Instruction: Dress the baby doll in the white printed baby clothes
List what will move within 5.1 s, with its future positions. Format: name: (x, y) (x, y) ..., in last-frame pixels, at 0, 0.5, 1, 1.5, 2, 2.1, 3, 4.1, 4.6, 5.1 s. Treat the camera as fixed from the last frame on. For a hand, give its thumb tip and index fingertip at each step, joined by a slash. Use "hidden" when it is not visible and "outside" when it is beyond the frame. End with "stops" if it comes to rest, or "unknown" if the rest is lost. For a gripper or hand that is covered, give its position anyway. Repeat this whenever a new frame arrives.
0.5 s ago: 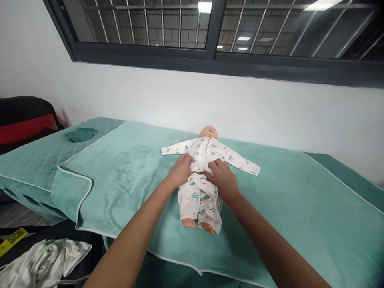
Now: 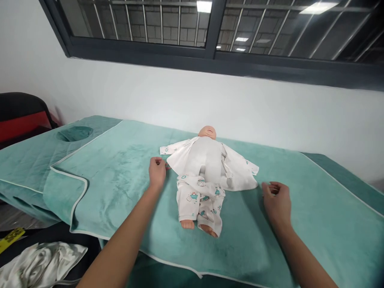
white printed baby pants: (200, 202) (200, 205) (200, 204) (198, 203) (201, 198) (200, 197) (203, 187) stops
left hand: (167, 159)/(168, 159) (185, 182)/(186, 180) (184, 177)/(180, 179) (183, 175)/(179, 177) (183, 173)/(178, 175) (185, 171)/(180, 173) (196, 149)/(196, 149) (192, 146)/(190, 150) (196, 141)/(192, 150) (195, 141)/(193, 148)

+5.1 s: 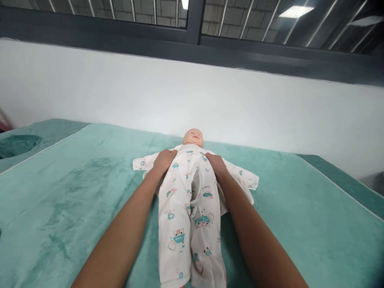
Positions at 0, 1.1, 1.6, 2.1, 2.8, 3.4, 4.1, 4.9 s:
white printed baby pants: (191, 210) (191, 210) (191, 212) (193, 210) (196, 209) (201, 208) (194, 209) (192, 209)
left hand: (178, 150)/(176, 159) (177, 155)/(177, 157) (173, 176)/(177, 174) (174, 178)/(177, 169) (177, 168)/(177, 166) (178, 166)/(180, 162) unknown
right hand: (200, 160)/(205, 162) (204, 152)/(207, 155) (213, 168)/(213, 171) (216, 176)/(210, 171) (213, 172)/(213, 166) (213, 170)/(210, 159) (208, 177)/(203, 170) (213, 167)/(211, 166)

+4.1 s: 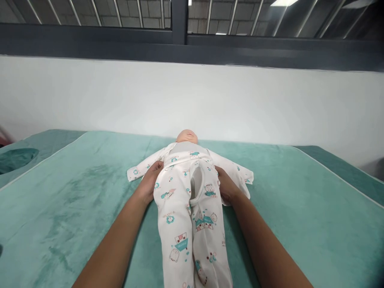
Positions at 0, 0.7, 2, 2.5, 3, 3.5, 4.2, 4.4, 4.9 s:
white printed baby pants: (191, 211) (189, 211) (191, 205) (190, 207) (186, 214) (182, 213) (181, 224) (182, 231) (183, 226)
right hand: (204, 178)/(199, 171) (209, 168)/(207, 166) (197, 147)/(199, 151) (210, 160)/(208, 156) (198, 183)/(207, 189) (184, 187)/(192, 192) outside outside (174, 284)/outside

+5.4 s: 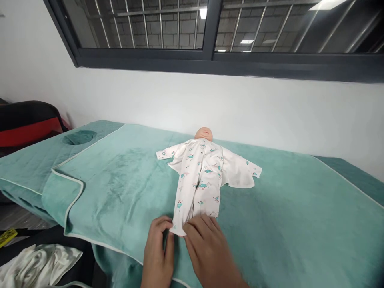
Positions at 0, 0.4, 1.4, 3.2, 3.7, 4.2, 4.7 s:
white printed baby pants: (198, 186) (197, 186) (202, 193) (205, 188) (207, 195) stops
left hand: (171, 233)/(174, 226) (180, 234)/(182, 221) (201, 238)/(205, 238) (192, 176)/(193, 175) (184, 186)/(186, 191) (173, 167)/(167, 161) (170, 161)/(169, 163)
right hand: (187, 235)/(182, 235) (208, 238)/(203, 228) (223, 255)/(219, 260) (209, 186)/(205, 177) (225, 199)/(212, 195) (250, 180)/(252, 176) (229, 151)/(227, 153)

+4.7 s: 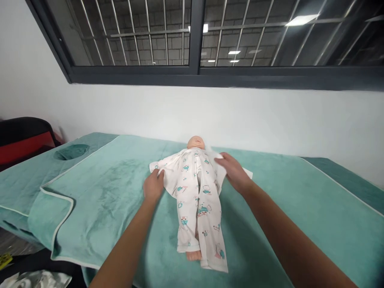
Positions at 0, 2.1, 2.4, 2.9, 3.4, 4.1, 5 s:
white printed baby shirt: (197, 169) (188, 169) (190, 168) (196, 166) (196, 169) stops
left hand: (162, 171)/(162, 173) (152, 166)/(156, 163) (159, 170)/(163, 166) (187, 173)/(190, 178) (188, 150)/(192, 152) (197, 147)/(197, 150) (199, 146)/(199, 147)
right hand: (217, 160)/(216, 162) (181, 154)/(183, 154) (182, 152)/(179, 149) (196, 146)/(191, 149) (198, 151)/(202, 152) (199, 148)/(198, 150) (202, 151)/(202, 148)

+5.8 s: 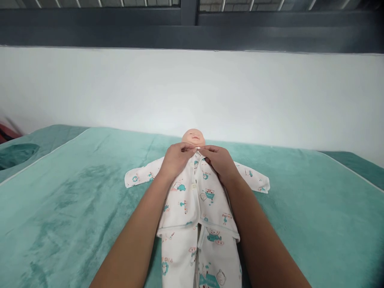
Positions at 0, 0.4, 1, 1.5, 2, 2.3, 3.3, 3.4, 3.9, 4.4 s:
left hand: (197, 149)/(199, 150) (196, 149)/(197, 149) (193, 151)/(195, 148) (193, 151)/(194, 147) (197, 151)/(193, 149) (192, 155)/(193, 149) (191, 154)/(194, 156) (191, 154)/(193, 155) (189, 153)/(196, 150) (194, 152)/(197, 151)
right hand: (200, 150)/(198, 154) (197, 150)/(196, 153) (198, 151)/(197, 153) (193, 152)/(196, 152) (193, 157)/(193, 158) (193, 159)/(193, 153) (197, 155)/(195, 156) (197, 155)/(195, 155) stops

